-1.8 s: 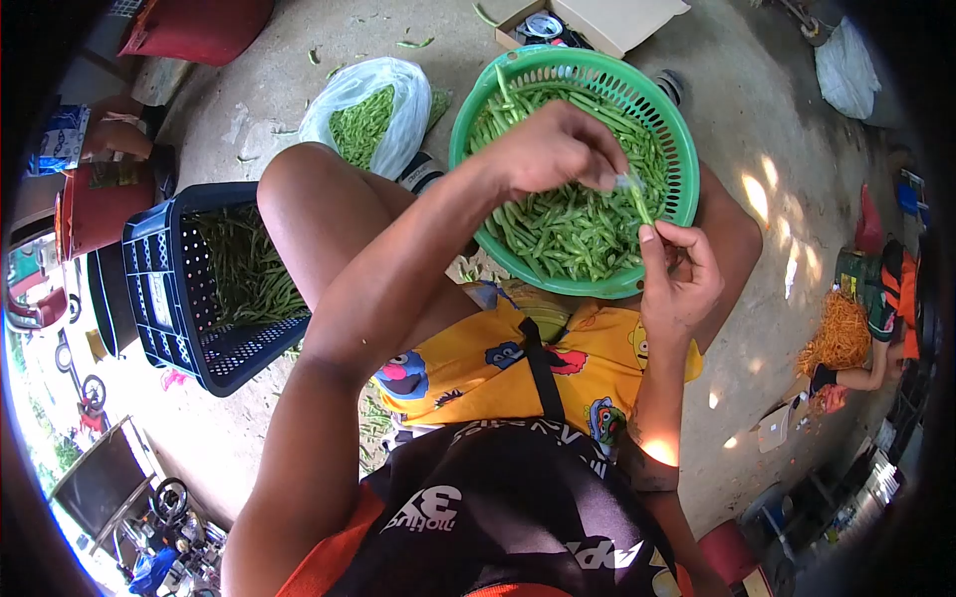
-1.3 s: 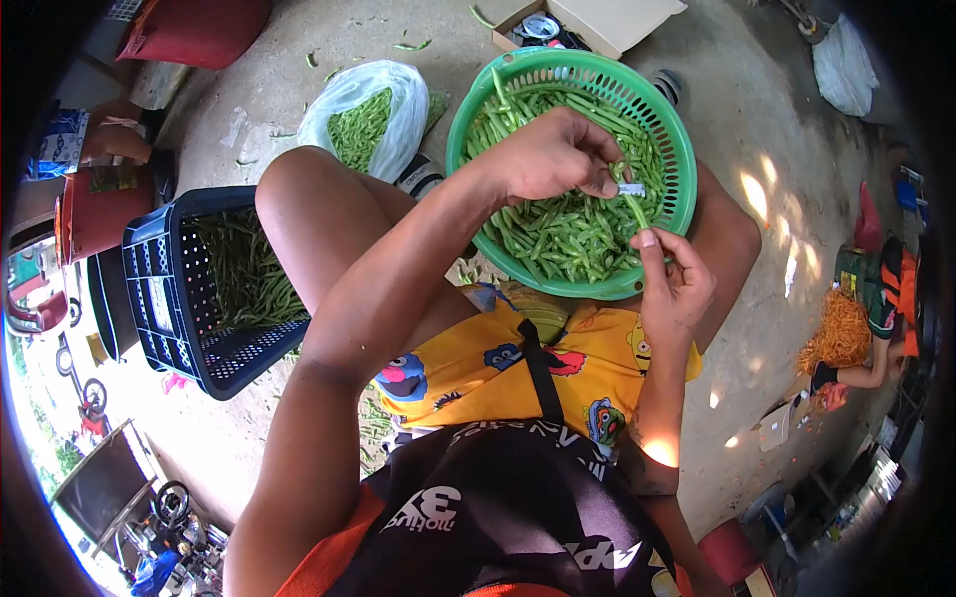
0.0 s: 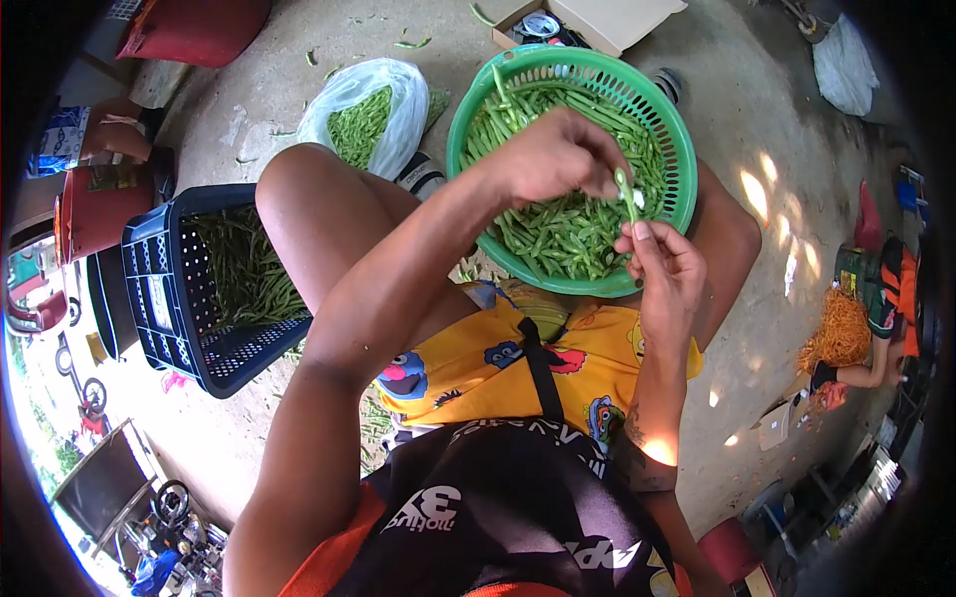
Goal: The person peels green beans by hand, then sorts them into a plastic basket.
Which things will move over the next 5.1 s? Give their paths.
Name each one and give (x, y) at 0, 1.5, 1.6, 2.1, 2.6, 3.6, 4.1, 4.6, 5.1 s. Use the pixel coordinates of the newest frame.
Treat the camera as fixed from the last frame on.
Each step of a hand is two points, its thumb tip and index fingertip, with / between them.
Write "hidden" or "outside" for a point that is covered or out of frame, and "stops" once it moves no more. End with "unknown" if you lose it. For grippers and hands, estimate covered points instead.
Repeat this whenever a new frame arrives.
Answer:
small razor blade: (633, 197) (550, 108) (555, 108) (578, 112) (616, 162) (635, 191) (633, 195) (624, 168) (637, 207)
green bean: hidden hidden hidden (630, 159) (634, 206) (636, 208) (634, 203) (632, 199) (630, 212)
left hand: (608, 191)/(624, 179) (530, 110)/(543, 98) (526, 110)/(539, 99) (566, 120)/(571, 107) (601, 171)/(612, 152) (617, 192)/(633, 178) (607, 201)/(626, 185) (603, 173)/(615, 160) (616, 209)/(629, 197)
right hand: (642, 224)/(627, 224) (599, 127)/(596, 116) (603, 131)/(602, 123) (667, 198)/(672, 191) (658, 250)/(654, 237) (661, 249)/(657, 240) unknown

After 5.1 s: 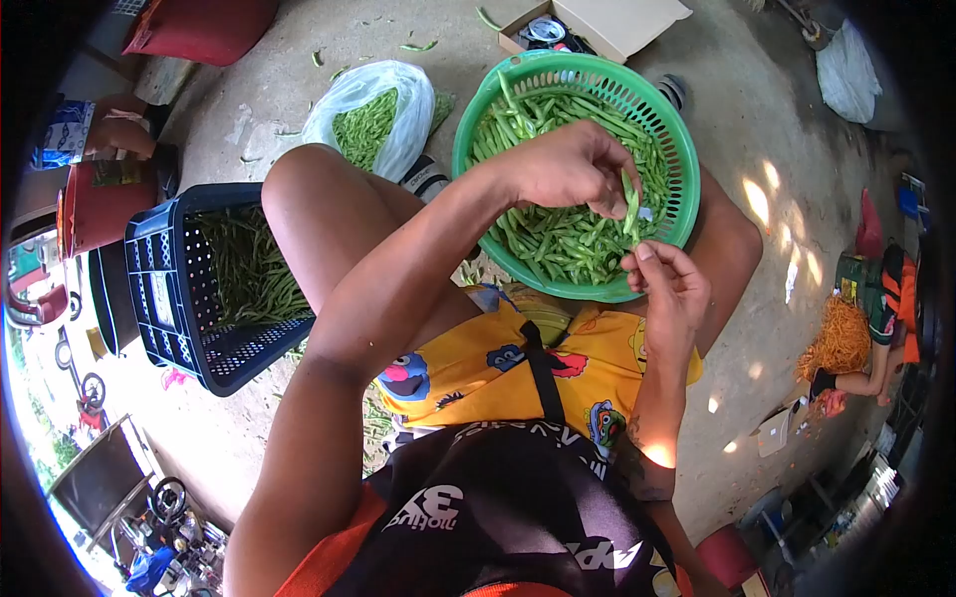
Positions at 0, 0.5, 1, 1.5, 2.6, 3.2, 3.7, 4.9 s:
small razor blade: (641, 213) (632, 194) (637, 210) (625, 163) hidden (614, 151) (609, 155) hidden
green bean: (633, 218) (631, 219) (633, 216) (630, 193) hidden hidden hidden hidden
green bean: hidden hidden hidden hidden hidden (643, 195) (640, 205) (780, 247)
left hand: (620, 215)/(633, 203) (611, 197)/(627, 185) (615, 208)/(630, 194) (602, 175)/(619, 159) (516, 100)/(526, 95) (598, 163)/(608, 135) (591, 165)/(603, 151) (781, 192)/(785, 195)
right hand: (641, 248)/(633, 243) (644, 246)/(640, 241) (639, 245)/(637, 238) (641, 225)/(636, 218) (593, 145)/(593, 136) (665, 234)/(657, 231) (666, 247)/(659, 245) (780, 262)/(772, 249)

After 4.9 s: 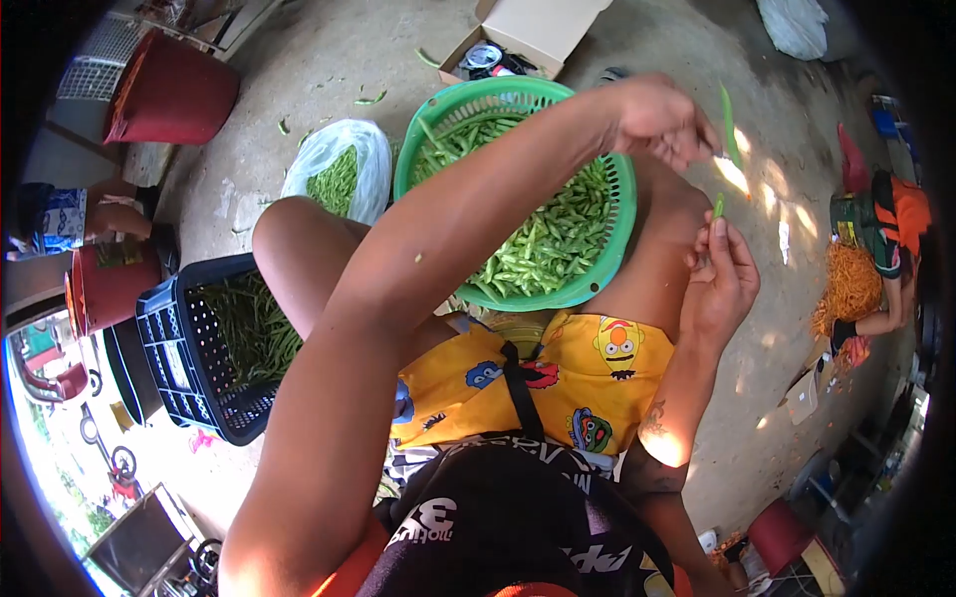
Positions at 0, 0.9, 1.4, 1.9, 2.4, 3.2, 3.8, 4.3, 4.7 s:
small razor blade: hidden (583, 210) hidden hidden hidden hidden (548, 154) (545, 181) (434, 142)
green bean: (719, 207) (575, 201) hidden hidden hidden hidden hidden hidden hidden
green bean: hidden hidden hidden hidden (553, 155) (629, 173) (606, 212) (572, 219) (462, 156)
left hand: (703, 150)/(712, 152) (556, 214)/(580, 199) (471, 195)/(481, 185) (445, 197)/(455, 187) (453, 172)/(464, 163) (484, 143)/(500, 128) (538, 171)/(542, 153) (529, 196)/(549, 163) (419, 168)/(433, 132)
right hand: (721, 224)/(712, 213) (580, 218)/(576, 212) (565, 186)/(572, 167) (539, 132)/(535, 127) (579, 186)/(585, 170) (645, 212)/(647, 190) (621, 244)/(622, 227) (585, 233)/(577, 222) (501, 189)/(496, 171)

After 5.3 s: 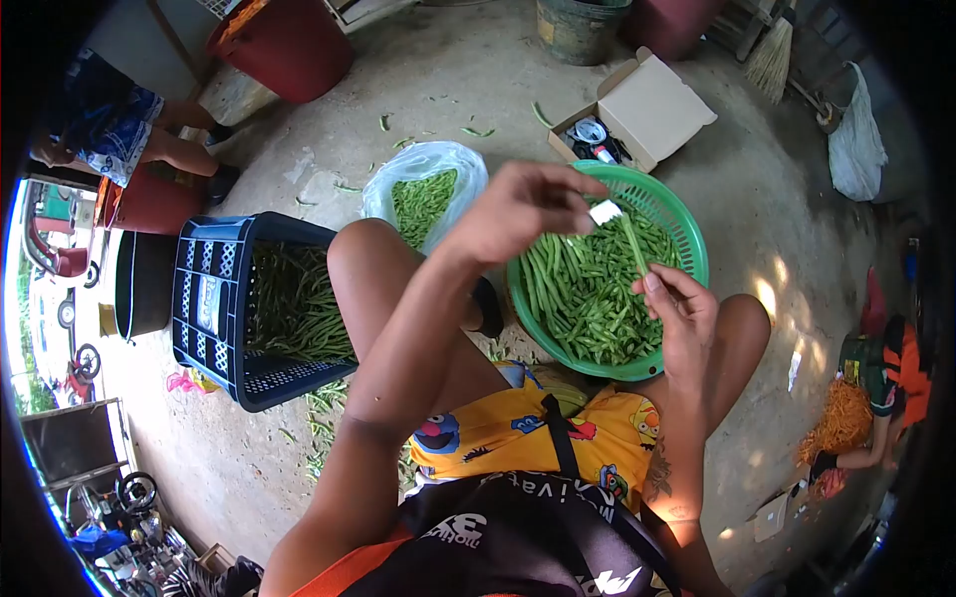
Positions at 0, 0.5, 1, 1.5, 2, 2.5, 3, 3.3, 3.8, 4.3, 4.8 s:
small razor blade: (603, 212) (660, 281) (652, 264) (668, 290) (651, 259) (665, 299) (668, 299) (662, 300) (661, 314) (659, 298) (656, 282)
green bean: (635, 249) (669, 312) (671, 307) (661, 295) (663, 295) (661, 305) (663, 305) (661, 307) (657, 302) hidden hidden
left hand: (587, 227)/(599, 197) (640, 280)/(657, 268) (640, 271)/(654, 257) (651, 290)/(664, 281) (633, 260)/(644, 250) (649, 295)/(660, 287) (651, 303)/(655, 286) (648, 306)/(656, 292) (643, 312)/(659, 298) (618, 232)/(630, 211) (601, 207)/(603, 198)
right hand: (649, 279)/(644, 267) (684, 345)/(679, 334) (681, 327)/(675, 318) (670, 308)/(662, 304) (674, 318)/(663, 322) (667, 311)/(657, 313) (670, 307)/(661, 311) (667, 314)/(659, 315) (659, 318)/(652, 317) (670, 254)/(669, 235) (662, 248)/(664, 238)

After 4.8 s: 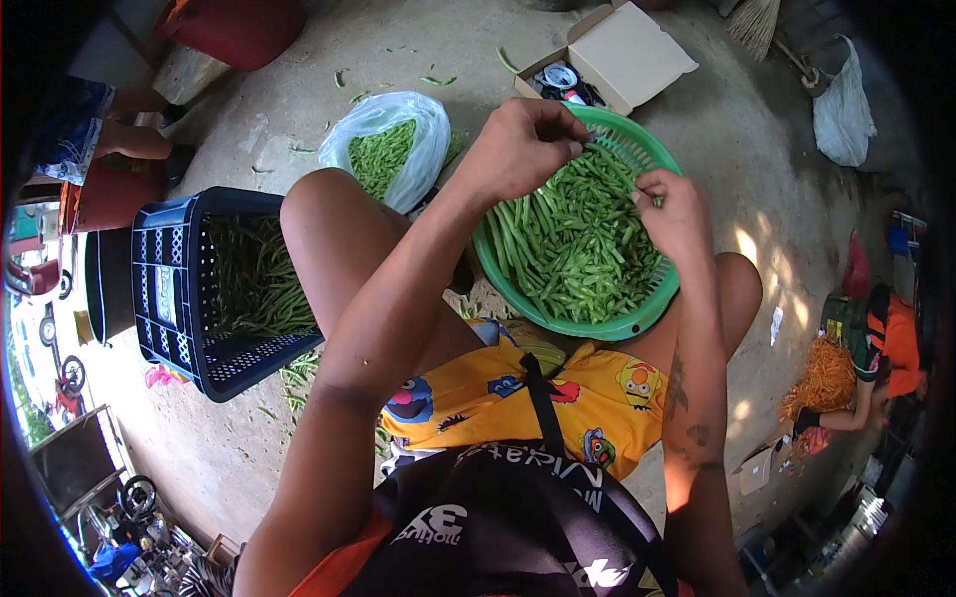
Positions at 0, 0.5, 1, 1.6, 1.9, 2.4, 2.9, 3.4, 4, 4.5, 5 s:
green bean: hidden (644, 249) (639, 268) (638, 255) (642, 257) (639, 255) (637, 253) (639, 253) (641, 252) hidden hidden
left hand: (575, 148)/(577, 139) (622, 225)/(627, 212) (623, 250)/(633, 237) (619, 253)/(638, 239) (620, 246)/(637, 234) (620, 244)/(635, 232) (626, 253)/(640, 241) (620, 247)/(635, 234) (618, 230)/(633, 217) (564, 166)/(574, 158) (532, 139)/(537, 124)
right hand: (645, 196)/(646, 185) (658, 274)/(665, 261) (653, 296)/(651, 286) (655, 284)/(653, 274) (656, 280)/(654, 269) (655, 278)/(654, 266) (644, 275)/(636, 272) (648, 275)/(640, 272) (645, 271)/(641, 265) (609, 253)/(615, 237) (556, 204)/(568, 194)

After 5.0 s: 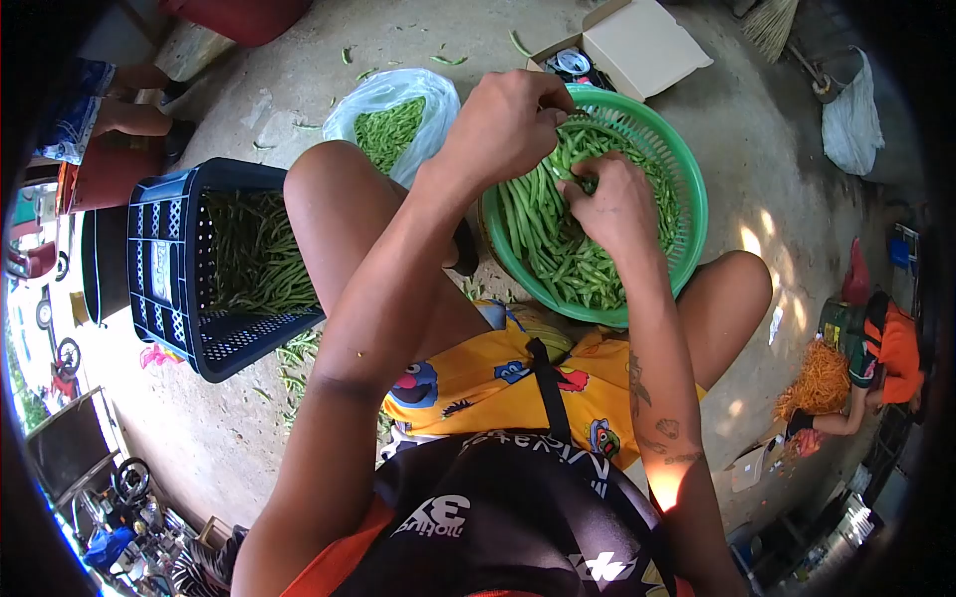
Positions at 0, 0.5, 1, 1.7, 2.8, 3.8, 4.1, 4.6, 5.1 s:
small razor blade: hidden hidden hidden (656, 225) (657, 223) (660, 243) (659, 246) (652, 220) hidden
green bean: hidden hidden (588, 164) (654, 241) (650, 234) (654, 244) (651, 245) (648, 238) hidden
left hand: (556, 117)/(561, 103) (557, 105)/(561, 89) (560, 118)/(561, 106) (637, 229)/(651, 217) (639, 230)/(651, 217) (644, 253)/(658, 236) (636, 250)/(653, 238) (635, 224)/(648, 215) (584, 127)/(591, 109)
right hand: (574, 185)/(586, 176) (609, 168)/(610, 162) (596, 196)/(607, 193) (656, 280)/(662, 269) (657, 259)/(656, 249) (655, 262)/(651, 255) (655, 260)/(648, 256) (659, 260)/(650, 256) (576, 227)/(589, 221)

